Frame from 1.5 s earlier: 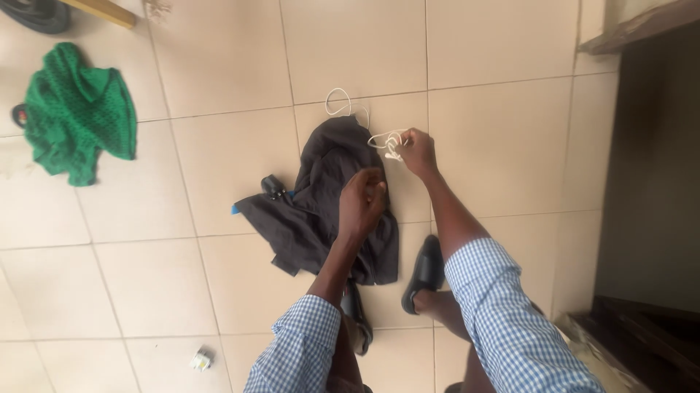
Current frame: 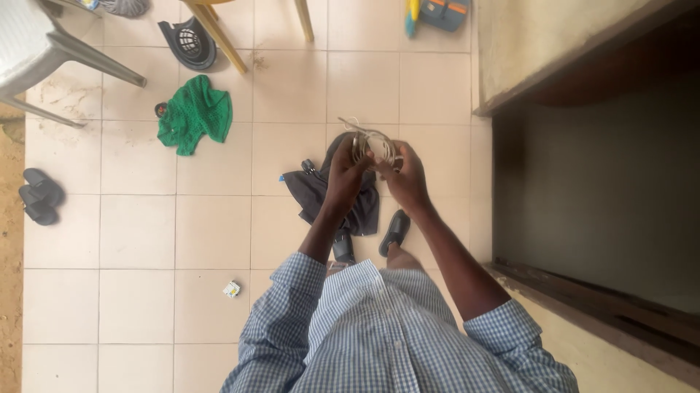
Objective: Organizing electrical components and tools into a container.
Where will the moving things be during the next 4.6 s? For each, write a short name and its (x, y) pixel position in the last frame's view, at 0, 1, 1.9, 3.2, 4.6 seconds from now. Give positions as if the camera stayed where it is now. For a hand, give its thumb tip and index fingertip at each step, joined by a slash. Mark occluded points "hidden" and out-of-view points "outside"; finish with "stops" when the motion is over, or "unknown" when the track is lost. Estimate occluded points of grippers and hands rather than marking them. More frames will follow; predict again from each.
coiled white cable: (373, 146) (494, 82) outside outside outside
left hand: (372, 152)/(370, 145) (513, 60)/(511, 66) outside outside outside
right hand: (374, 157)/(382, 146) (521, 64)/(523, 44) outside outside outside

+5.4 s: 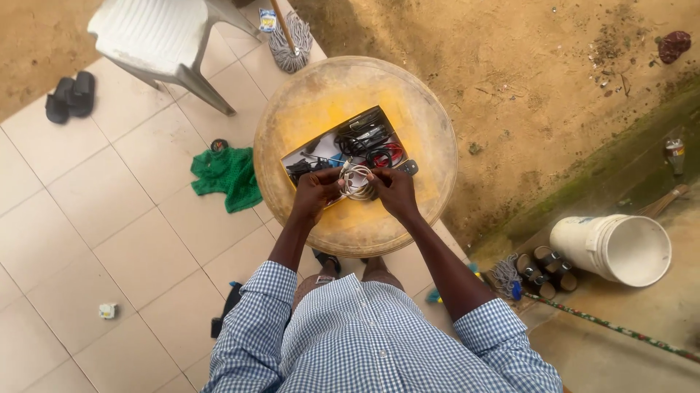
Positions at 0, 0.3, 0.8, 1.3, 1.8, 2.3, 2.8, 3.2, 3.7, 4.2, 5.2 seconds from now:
coiled white cable: (357, 181) (373, 176) (386, 157) stops
left hand: (343, 181)/(347, 169) (362, 170)/(365, 159) (372, 149)/(373, 141) (373, 151)/(371, 150) (380, 154)/(377, 153) (377, 173)/(375, 171) (365, 221)/(364, 220) (345, 302)/(344, 300) (316, 373)/(315, 367) (303, 371)/(300, 362) outside
right hand: (367, 175)/(367, 173) (384, 168)/(386, 166) (395, 145)/(395, 142) (393, 143)/(396, 136) (398, 149)/(402, 150) (389, 174)/(389, 174) (377, 216)/(377, 215) (360, 310)/(360, 305) (332, 372)/(333, 365) (313, 362)/(314, 356) outside

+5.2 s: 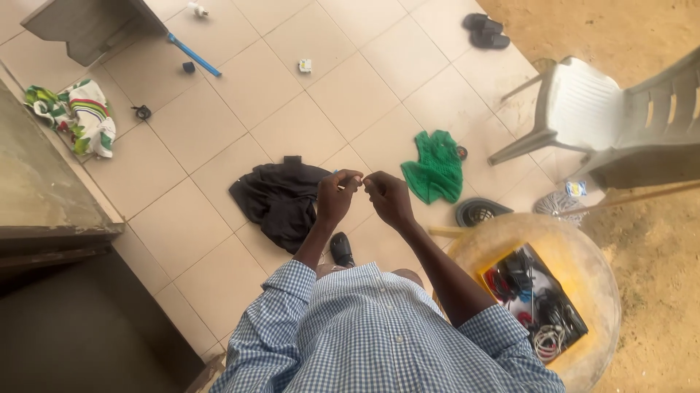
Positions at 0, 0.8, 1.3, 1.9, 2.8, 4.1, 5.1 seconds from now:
left hand: (357, 176)/(361, 175) (356, 92)/(358, 90) (380, 52)/(382, 52) outside outside outside outside
right hand: (367, 182)/(366, 184) (368, 91)/(367, 96) (394, 49)/(391, 55) outside outside outside outside

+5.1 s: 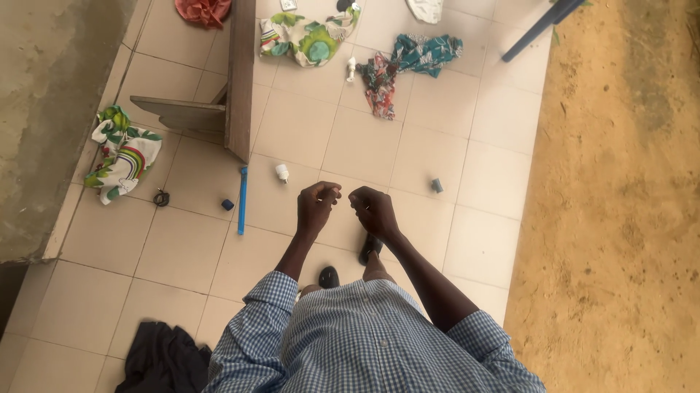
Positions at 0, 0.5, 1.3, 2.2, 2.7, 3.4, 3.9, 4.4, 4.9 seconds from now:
left hand: (336, 189)/(340, 189) (380, 122)/(383, 123) (353, 41)/(357, 44) outside outside outside outside outside outside
right hand: (352, 197)/(352, 199) (395, 129)/(396, 134) (368, 49)/(369, 55) outside outside outside outside outside outside

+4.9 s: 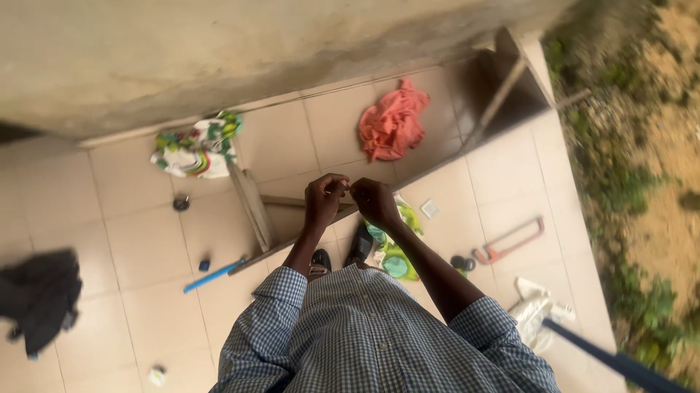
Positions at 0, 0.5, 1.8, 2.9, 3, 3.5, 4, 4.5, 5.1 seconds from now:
left hand: (344, 181)/(347, 180) (260, 238)/(264, 234) outside outside outside outside outside outside (6, 101)/(17, 102)
right hand: (354, 190)/(354, 189) (274, 240)/(275, 238) outside outside outside outside outside outside (10, 114)/(16, 113)

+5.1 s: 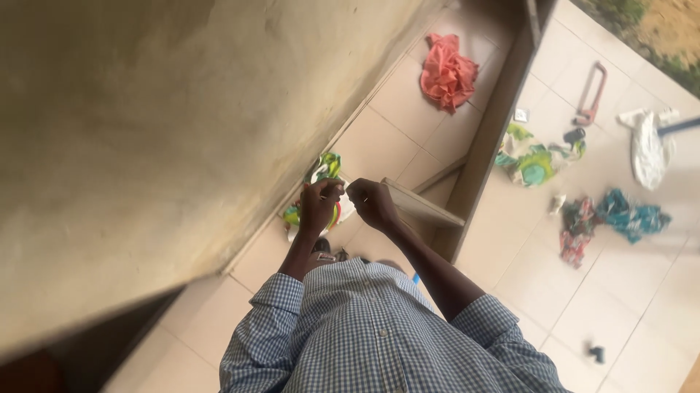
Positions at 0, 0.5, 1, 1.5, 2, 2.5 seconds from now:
left hand: (338, 187)/(342, 184) (330, 143)/(334, 140) (368, 89)/(371, 91) (448, 7)/(449, 11) outside outside
right hand: (351, 193)/(350, 192) (335, 145)/(337, 149) (369, 92)/(370, 96) (450, 13)/(449, 19) outside/(499, 1) outside

